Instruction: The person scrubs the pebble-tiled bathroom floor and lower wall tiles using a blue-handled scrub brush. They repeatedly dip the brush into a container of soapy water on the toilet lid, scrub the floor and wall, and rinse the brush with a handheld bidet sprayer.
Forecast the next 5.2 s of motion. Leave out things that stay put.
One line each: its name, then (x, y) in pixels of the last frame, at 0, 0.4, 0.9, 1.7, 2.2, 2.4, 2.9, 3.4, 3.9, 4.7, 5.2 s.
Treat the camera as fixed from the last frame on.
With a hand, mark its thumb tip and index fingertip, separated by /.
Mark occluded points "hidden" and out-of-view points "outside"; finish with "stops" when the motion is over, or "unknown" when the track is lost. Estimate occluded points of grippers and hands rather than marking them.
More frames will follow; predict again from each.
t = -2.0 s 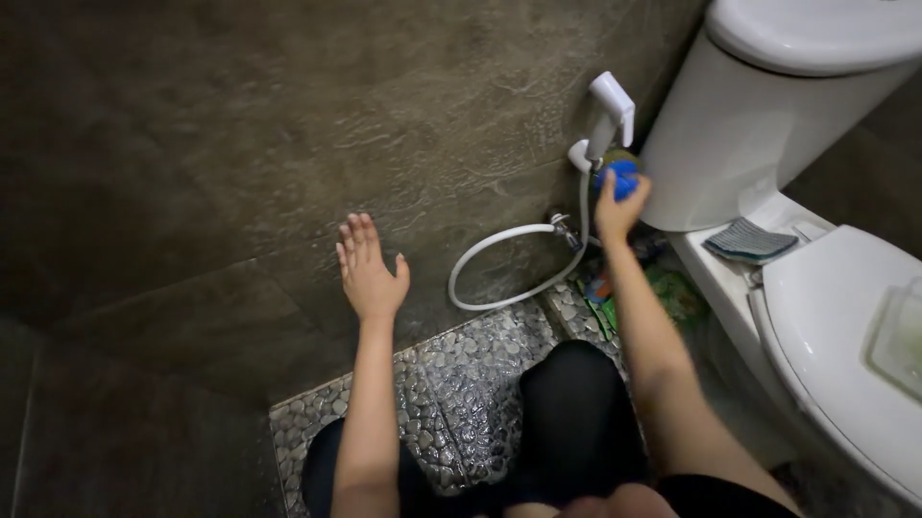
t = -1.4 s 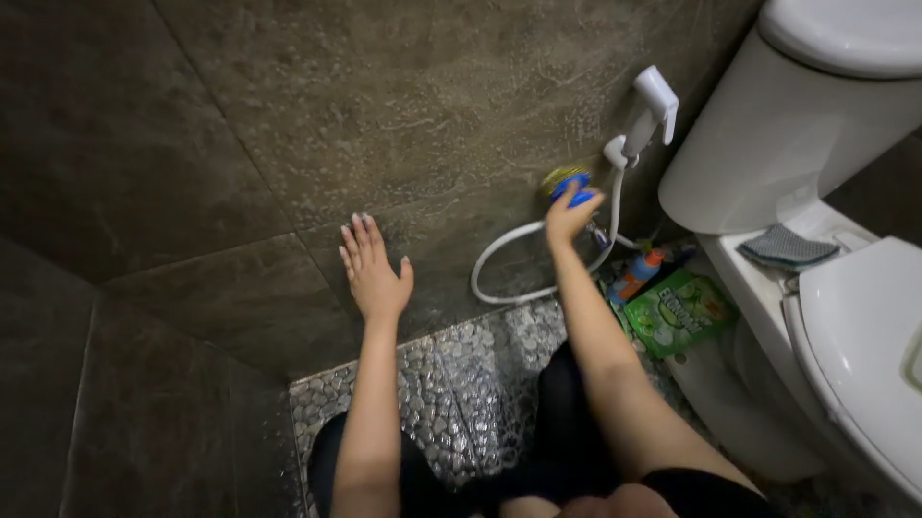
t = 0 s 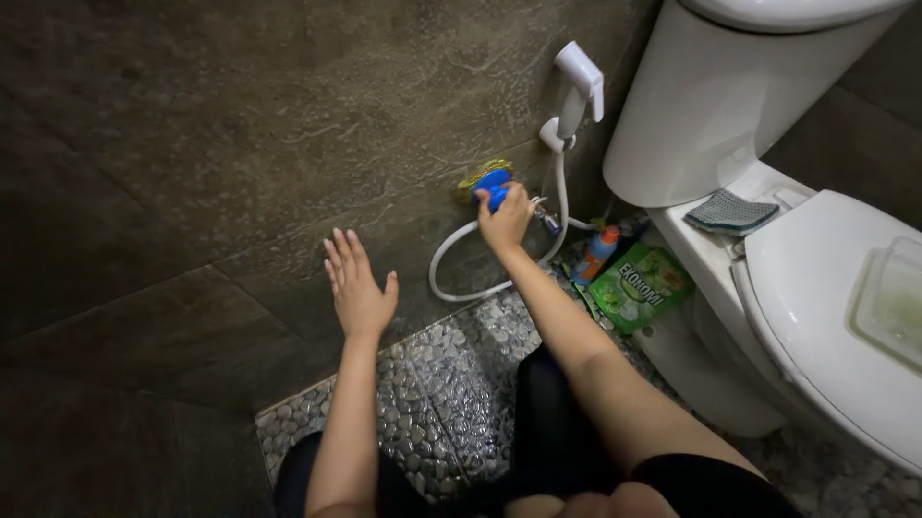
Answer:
blue-handled scrub brush with yellow bristles: (490, 183) (465, 200) (441, 207) (453, 226) (428, 198) (393, 269) (387, 222) (378, 217) (346, 277) outside (864, 290)
left hand: (392, 273)/(347, 232) (381, 280)/(326, 242) (360, 286)/(301, 252) (371, 282)/(316, 244) (333, 284)/(266, 254) (329, 287)/(260, 259) (316, 295)/(243, 269) (304, 303)/(228, 279) (310, 294)/(248, 263) (592, 299)/(574, 238) (681, 323)/(672, 258)
right hand: (482, 193)/(507, 186) (450, 211)/(475, 206) (433, 219)/(450, 213) (450, 246)/(457, 239) (414, 223)/(429, 227) (399, 281)/(398, 283) (384, 234)/(392, 242) (372, 231)/(384, 241) (350, 291)/(348, 290) outside (892, 278)/(915, 282)

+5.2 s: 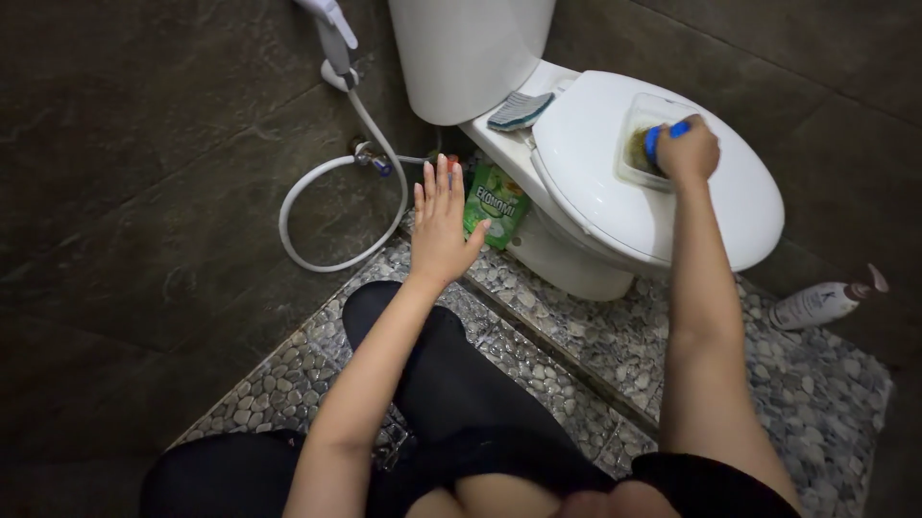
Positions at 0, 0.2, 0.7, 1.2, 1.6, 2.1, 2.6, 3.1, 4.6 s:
blue-handled scrub brush with yellow bristles: (653, 145) (677, 127) (675, 114) (658, 116) (572, 73) (151, 211) (173, 310) (165, 313) (184, 283)
left hand: (486, 221)/(454, 163) (481, 220)/(445, 163) (458, 229)/(418, 174) (418, 244)/(372, 191) (358, 245)/(299, 199) (129, 354)/(29, 363) (87, 393)/(0, 405) (88, 382)/(70, 388) (60, 381)/(40, 383)
right hand: (666, 128)/(684, 125) (692, 103)/(703, 114) (693, 93)/(700, 107) (682, 91)/(689, 104) (592, 58)/(570, 62) (157, 195)/(172, 198) (176, 322)/(175, 324) (167, 319)/(175, 322) (196, 300)/(190, 301)

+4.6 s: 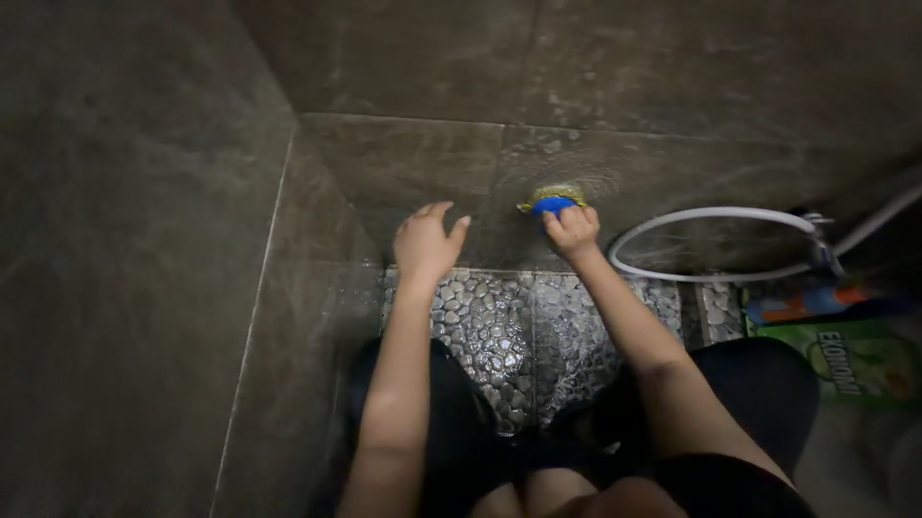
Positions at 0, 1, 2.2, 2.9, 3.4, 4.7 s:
blue-handled scrub brush with yellow bristles: (553, 204) (459, 195) (475, 170) (440, 142) (444, 170) (383, 207)
left hand: (463, 220)/(447, 203) (393, 224)/(381, 214) (476, 172)/(465, 175) (426, 136)/(425, 146) (416, 172)/(413, 177) (365, 222)/(366, 227)
right hand: (545, 223)/(543, 222) (455, 205)/(453, 206) (530, 238)/(553, 197) (555, 271)/(559, 239) (557, 273)/(558, 245) (563, 286)/(554, 268)

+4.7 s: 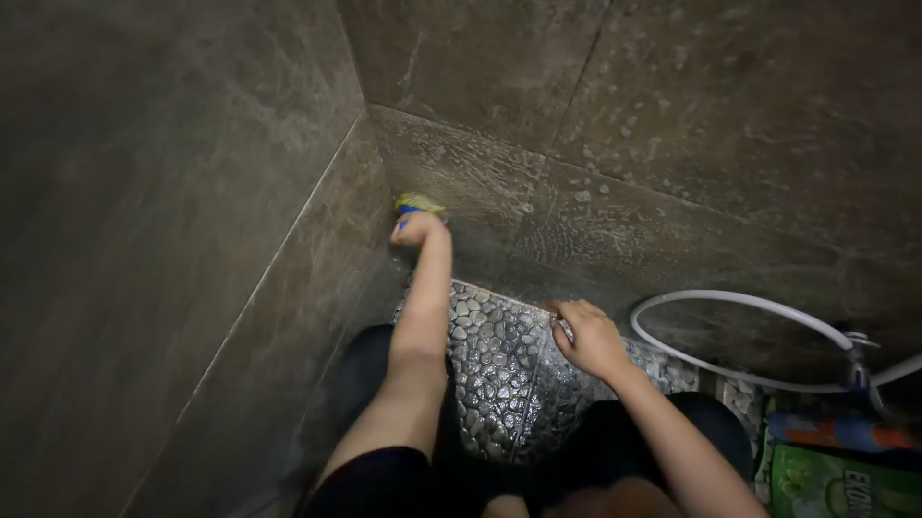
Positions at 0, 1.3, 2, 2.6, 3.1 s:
blue-handled scrub brush with yellow bristles: (416, 211) (485, 241) (481, 255) (482, 147) (429, 103)
left hand: (396, 220)/(396, 225) (466, 245)/(462, 249) (461, 259)/(461, 263) (475, 152)/(470, 158) (418, 98)/(411, 107)

